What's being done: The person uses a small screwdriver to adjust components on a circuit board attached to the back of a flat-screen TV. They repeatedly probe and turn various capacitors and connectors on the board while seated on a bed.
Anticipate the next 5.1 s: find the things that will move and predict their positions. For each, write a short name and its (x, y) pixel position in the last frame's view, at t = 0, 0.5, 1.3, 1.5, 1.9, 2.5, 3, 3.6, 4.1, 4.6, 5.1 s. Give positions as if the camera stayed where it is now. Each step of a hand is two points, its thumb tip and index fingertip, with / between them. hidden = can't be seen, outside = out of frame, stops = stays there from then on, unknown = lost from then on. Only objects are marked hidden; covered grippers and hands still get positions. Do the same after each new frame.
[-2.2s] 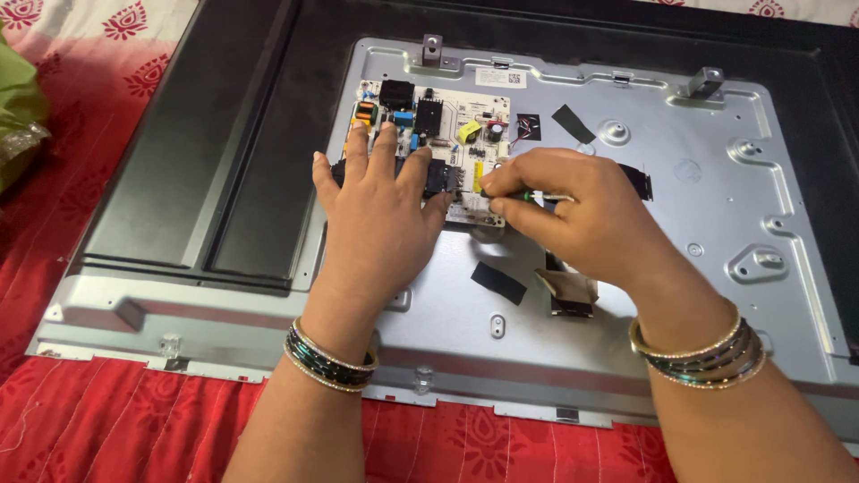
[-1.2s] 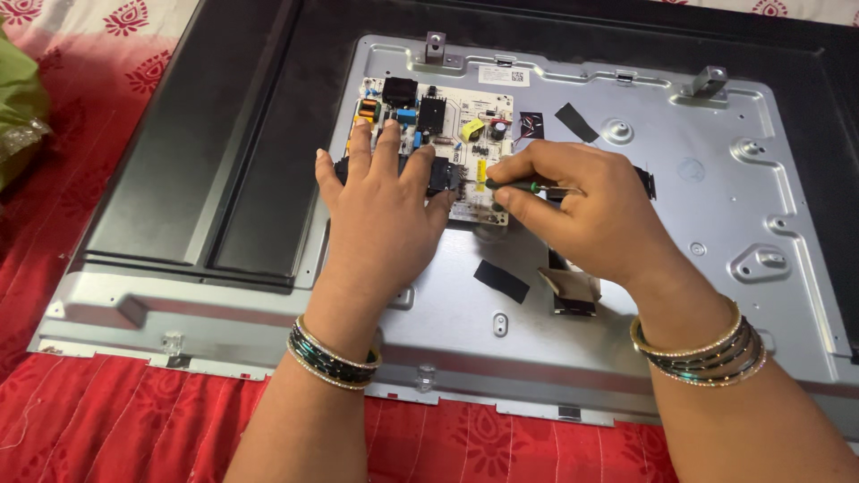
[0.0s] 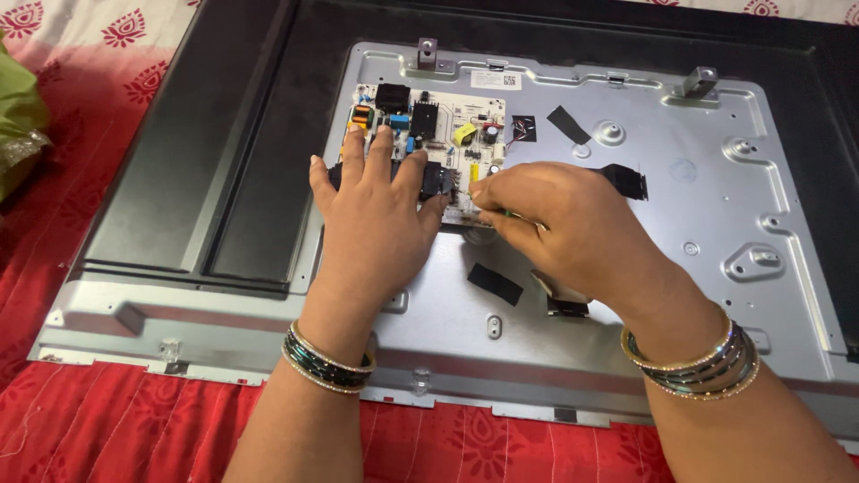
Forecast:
small green-handled screwdriver: (513, 213) (518, 184) (513, 195) (519, 179) (512, 188) (522, 178) (514, 180) (518, 201) (520, 183) (522, 186) (498, 207)
left hand: (439, 201)/(417, 153) (441, 199)/(416, 151) (441, 199)/(417, 154) (442, 199)/(418, 152) (442, 199)/(417, 151) (442, 198)/(417, 151) (442, 200)/(417, 153) (441, 199)/(417, 153) (444, 198)/(417, 150) (393, 194)/(379, 145) (403, 195)/(377, 158)
right hand: (485, 223)/(485, 199) (495, 196)/(492, 170) (486, 203)/(487, 181) (493, 191)/(490, 166) (485, 201)/(487, 177) (493, 188)/(493, 167) (501, 190)/(494, 165) (494, 204)/(483, 186) (505, 195)/(493, 171) (511, 187)/(511, 178) (485, 212)/(489, 202)

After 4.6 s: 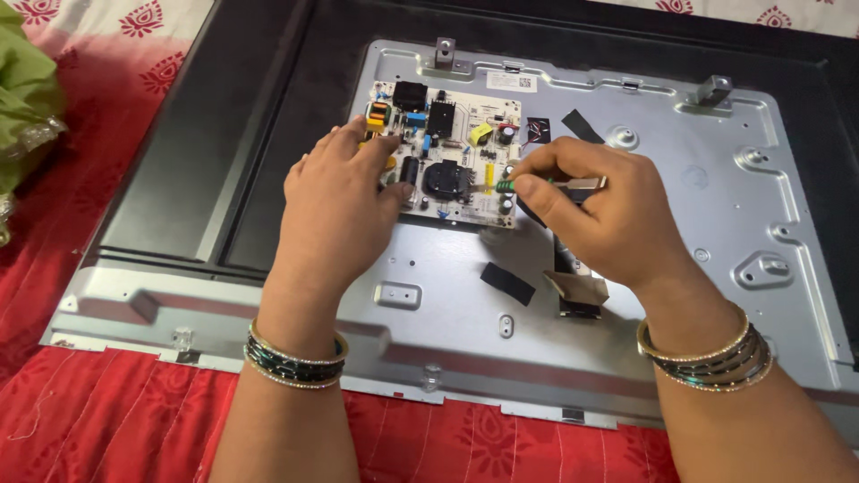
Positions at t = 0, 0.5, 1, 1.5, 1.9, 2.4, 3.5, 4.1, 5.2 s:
small green-handled screwdriver: (534, 185) (509, 206) stops
left hand: (403, 190)/(391, 140) (414, 191)/(388, 154) (437, 219)/(392, 142) stops
right hand: (523, 186)/(523, 176) (496, 210)/(500, 200) (494, 211)/(497, 199) (492, 216)/(491, 200) (492, 215)/(491, 200) (489, 217)/(491, 200) (489, 219)/(491, 204) stops

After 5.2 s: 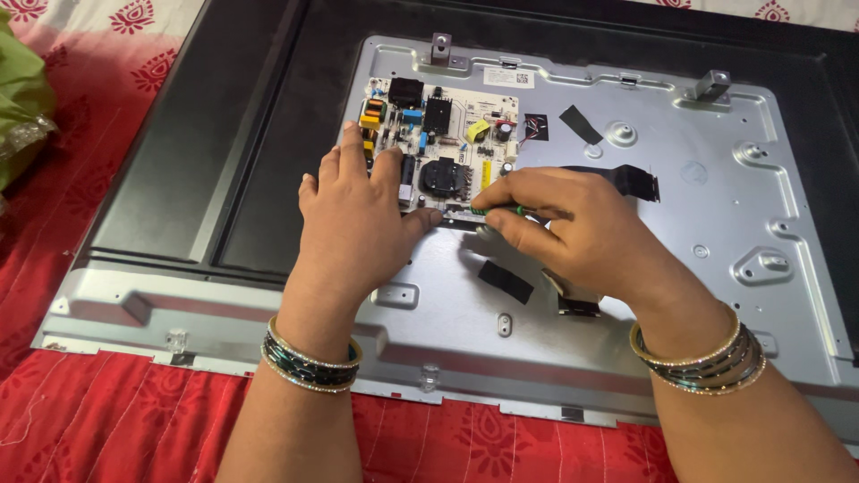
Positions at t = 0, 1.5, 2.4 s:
small green-handled screwdriver: (511, 211) (521, 180) (523, 187)
left hand: (437, 217)/(388, 151) (436, 214)/(389, 151) (449, 220)/(432, 130)
right hand: (496, 221)/(485, 203) (498, 194)/(497, 172) (500, 184)/(507, 186)

